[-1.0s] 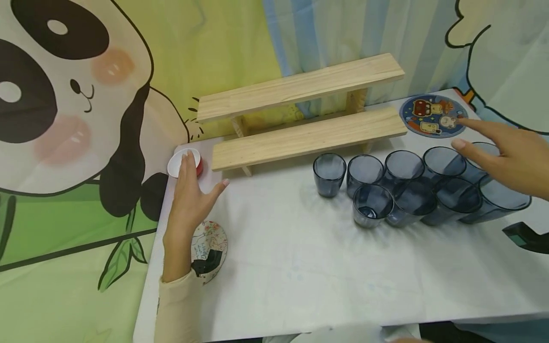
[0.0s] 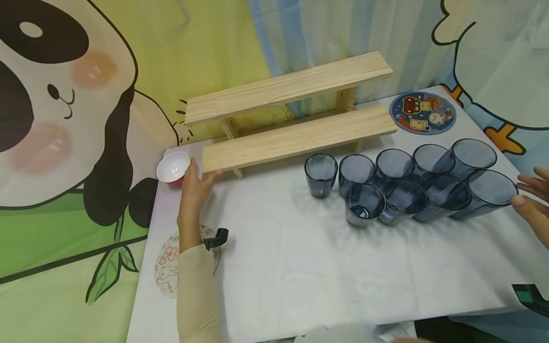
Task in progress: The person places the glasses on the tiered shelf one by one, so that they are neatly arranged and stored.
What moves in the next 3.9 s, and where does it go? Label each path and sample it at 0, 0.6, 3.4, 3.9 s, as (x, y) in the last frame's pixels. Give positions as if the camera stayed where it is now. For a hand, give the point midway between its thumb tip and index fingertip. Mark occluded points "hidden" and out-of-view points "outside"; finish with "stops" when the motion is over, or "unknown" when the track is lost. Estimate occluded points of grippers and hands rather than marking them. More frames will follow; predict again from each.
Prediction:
smoky blue drinking glass: (483, 195) (483, 195) hidden (355, 76)
right hand: (530, 181) (483, 200) unknown

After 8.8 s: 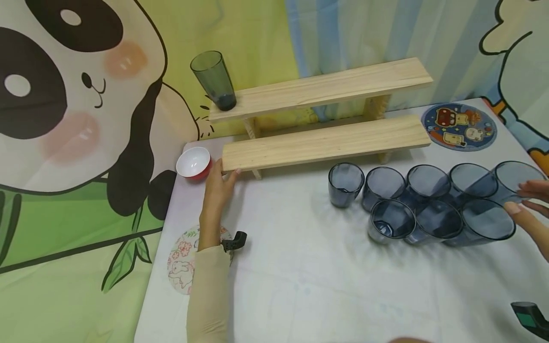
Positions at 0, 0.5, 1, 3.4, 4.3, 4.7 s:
smoky blue drinking glass: (480, 223) (480, 223) (479, 224) (488, 100) (343, 62) hidden
right hand: (523, 189) (496, 221) (474, 227) (480, 97) (341, 63) unknown

